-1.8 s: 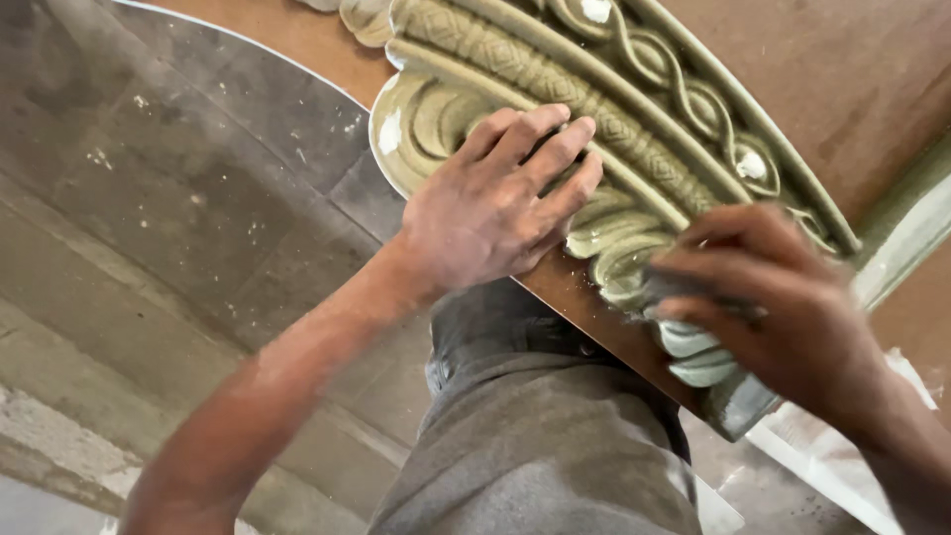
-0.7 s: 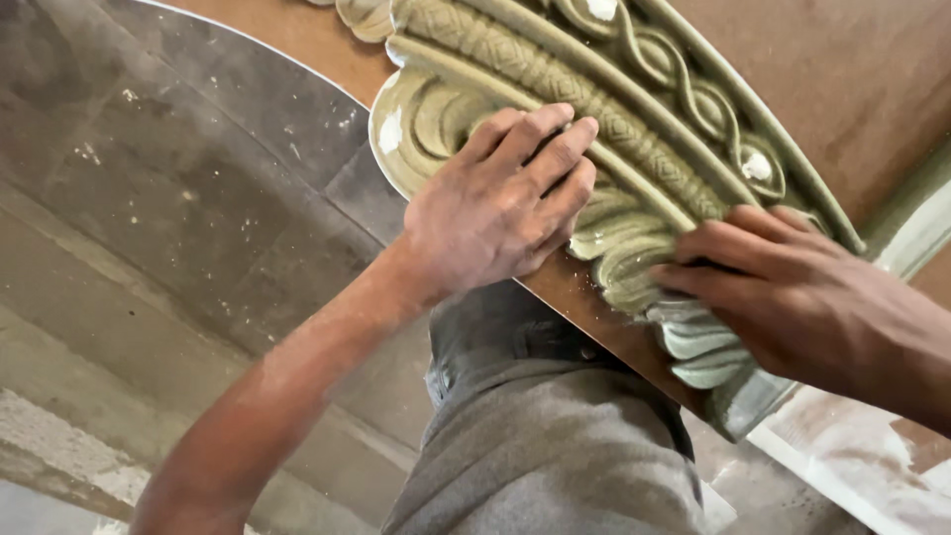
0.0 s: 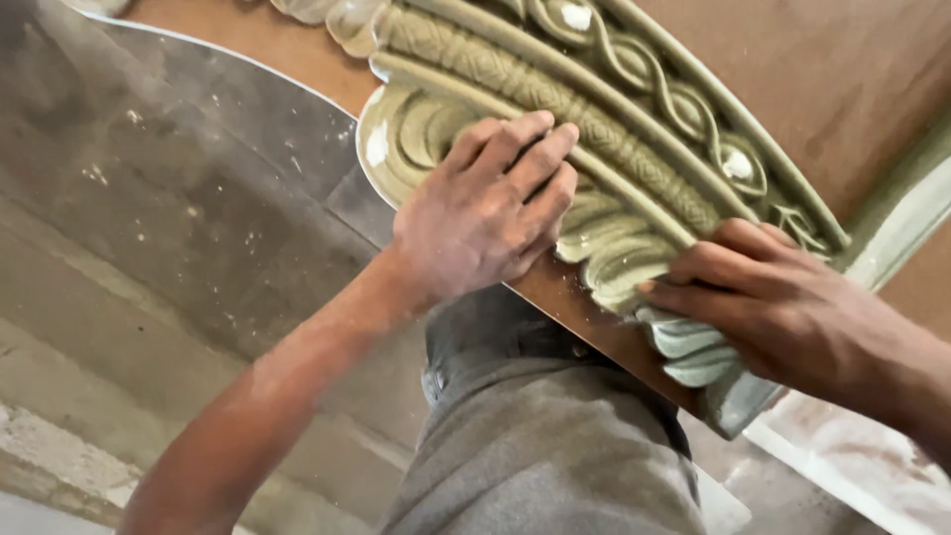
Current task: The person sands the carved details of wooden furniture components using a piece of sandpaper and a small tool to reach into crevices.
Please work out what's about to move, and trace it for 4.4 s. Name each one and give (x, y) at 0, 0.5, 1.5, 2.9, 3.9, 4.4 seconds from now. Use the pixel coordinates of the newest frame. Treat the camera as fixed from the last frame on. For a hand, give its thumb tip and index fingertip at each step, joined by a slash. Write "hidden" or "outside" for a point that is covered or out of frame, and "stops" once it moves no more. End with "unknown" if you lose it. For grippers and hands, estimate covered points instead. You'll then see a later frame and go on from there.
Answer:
small folded gray sandpaper piece: (663, 285) (599, 324) (702, 276) (663, 253) (613, 311) (600, 305)
right hand: (715, 315)/(640, 291) (628, 363)/(591, 315) (724, 308)/(684, 277) (667, 296)/(638, 266) (625, 356)/(596, 305) (604, 351)/(587, 292)

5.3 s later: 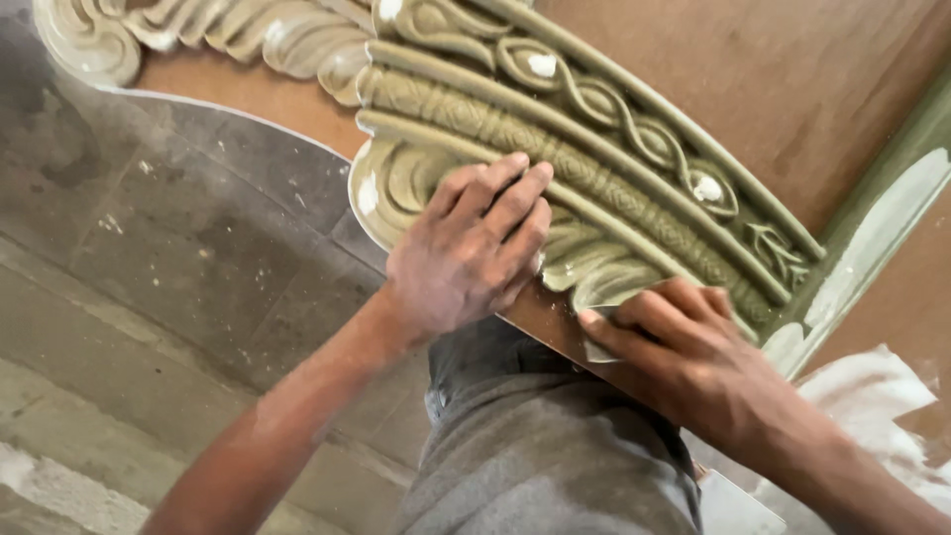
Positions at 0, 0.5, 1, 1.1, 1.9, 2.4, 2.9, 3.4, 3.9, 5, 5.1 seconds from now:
small folded gray sandpaper piece: (602, 333) (641, 299) (642, 292) (684, 310) (664, 282) (609, 288) (650, 276) (624, 264) (570, 270) (561, 281) (579, 275)
left hand: (535, 247)/(539, 202) (529, 251)/(537, 205) (528, 243)/(536, 204) (528, 244)/(536, 205) (530, 246)/(531, 206) (527, 241)/(530, 203) (519, 239)/(525, 203) (526, 239)/(526, 200) (524, 238)/(525, 200) (515, 226)/(511, 181) (512, 224)/(511, 185)
right hand: (612, 376)/(584, 316) (642, 304)/(615, 279) (653, 309)/(644, 276) (674, 322)/(687, 308) (667, 308)/(651, 272) (639, 325)/(606, 283) (681, 304)/(634, 278) (649, 276)/(594, 268) (583, 280)/(585, 273) (594, 293)/(550, 270) (628, 288)/(570, 273)

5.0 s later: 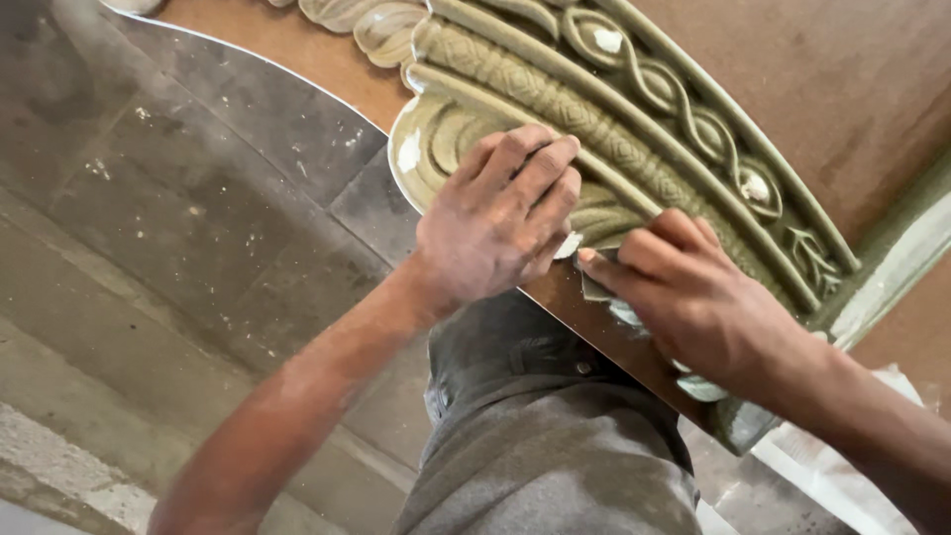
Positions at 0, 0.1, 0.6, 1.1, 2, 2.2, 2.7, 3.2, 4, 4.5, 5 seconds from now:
small folded gray sandpaper piece: (597, 276) (616, 272) (658, 259) (589, 264) (662, 258) (652, 272) (607, 270) (658, 290) (839, 373) (812, 381) (810, 376)
left hand: (562, 216)/(570, 170) (561, 214)/(569, 173) (556, 216)/(567, 175) (561, 214)/(569, 173) (552, 225)/(568, 178) (555, 222)/(568, 178) (550, 217)/(565, 174) outside outside outside outside
right hand: (628, 291)/(588, 264) (662, 291)/(608, 270) (702, 271)/(650, 248) (641, 278)/(608, 270) (660, 268)/(664, 255) (650, 276)/(631, 253) (636, 297)/(614, 257) (673, 320)/(653, 268) (837, 386)/(826, 345) (807, 422)/(787, 380) (830, 401)/(810, 364)

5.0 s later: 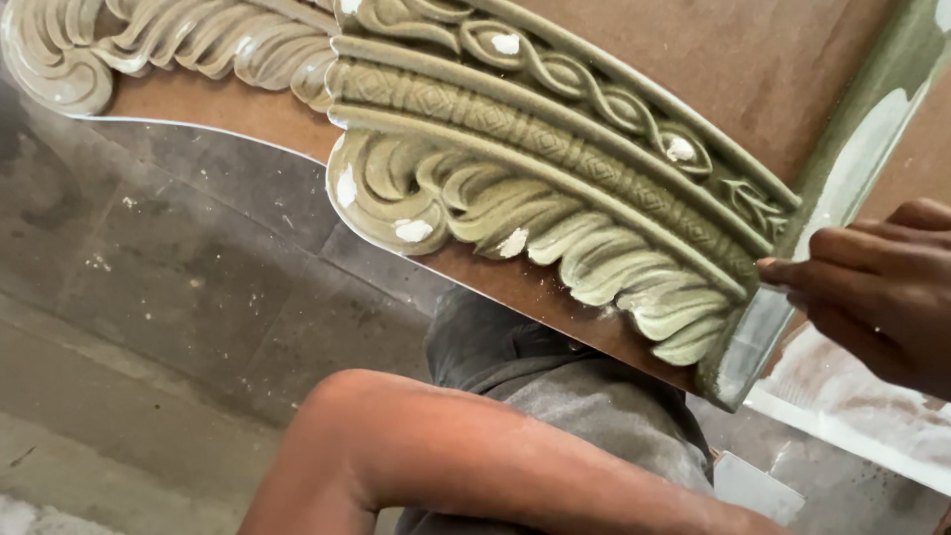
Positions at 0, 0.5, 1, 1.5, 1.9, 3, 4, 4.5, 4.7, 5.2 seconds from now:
small folded gray sandpaper piece: (776, 282) (759, 307) (741, 300) (707, 363) (676, 397) (663, 384) (686, 380) (689, 405) (714, 408) (655, 363)
left hand: outside (761, 458)/(768, 452) (541, 280)/(562, 255) (536, 276)/(562, 254) (542, 271)/(564, 254) (548, 264)/(569, 250) (537, 265)/(564, 252) (539, 263)/(564, 251) (541, 275)/(566, 263) (738, 490)/(768, 430)
right hand: (800, 301)/(773, 271) (785, 346)/(731, 317) (770, 331)/(728, 311) (740, 389)/(703, 364) (709, 423)/(663, 407) (718, 430)/(659, 386) (712, 423)/(653, 386) (721, 467)/(684, 433) (727, 448)/(690, 408) (738, 456)/(708, 423)

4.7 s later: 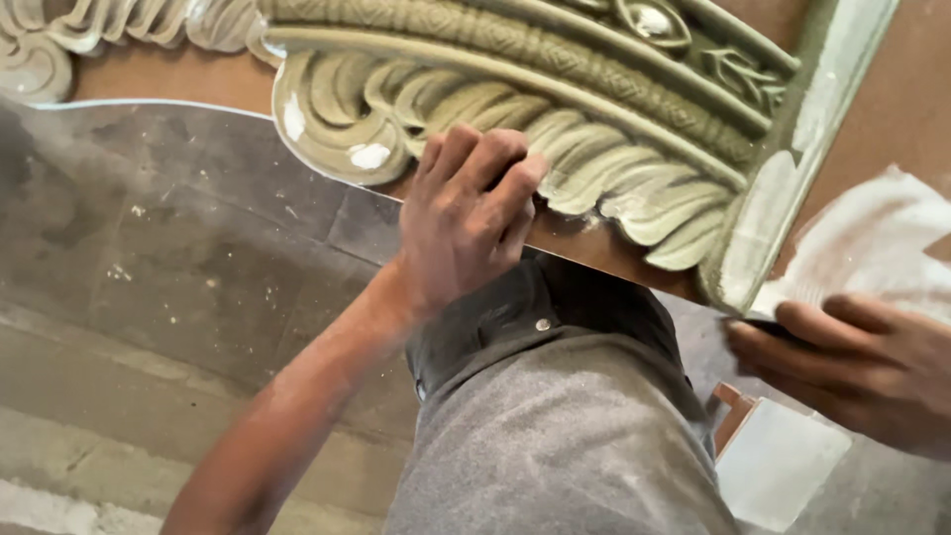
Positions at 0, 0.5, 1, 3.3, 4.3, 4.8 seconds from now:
small folded gray sandpaper piece: (758, 322) (667, 270) (524, 187) (462, 123) (422, 108) (402, 98)
left hand: (522, 193)/(538, 169) (757, 373)/(766, 286) (526, 213)/(523, 179) (436, 152)/(454, 89) (356, 127)/(372, 141) (335, 115)/(355, 120)
right hand: (781, 364)/(730, 325) (779, 359)/(735, 325) (582, 1)/outside unknown

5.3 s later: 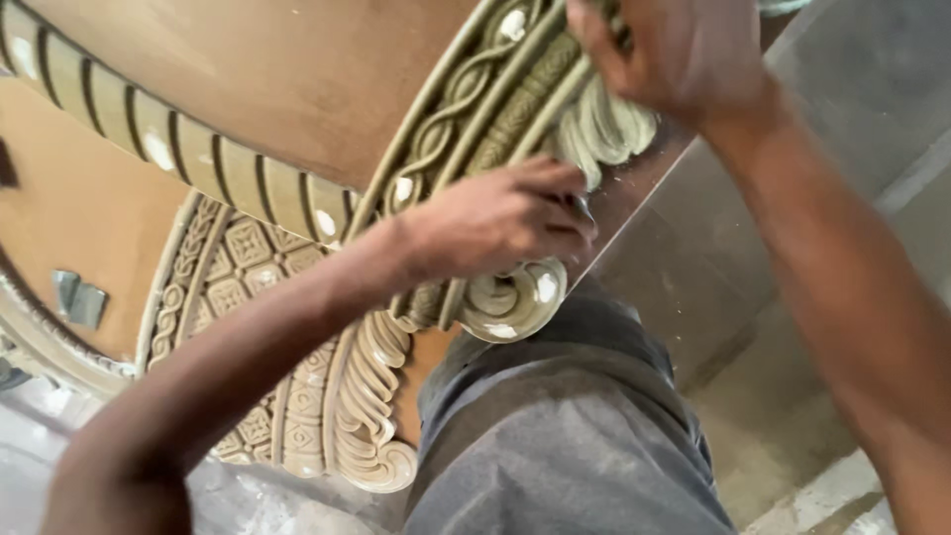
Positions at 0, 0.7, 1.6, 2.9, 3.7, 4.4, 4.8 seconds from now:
left hand: (565, 237)/(574, 234) (568, 233)/(584, 228) (550, 232)/(564, 236) (556, 217)/(571, 214) (575, 237)/(587, 240) (540, 162)/(552, 188) (530, 188)/(549, 203)

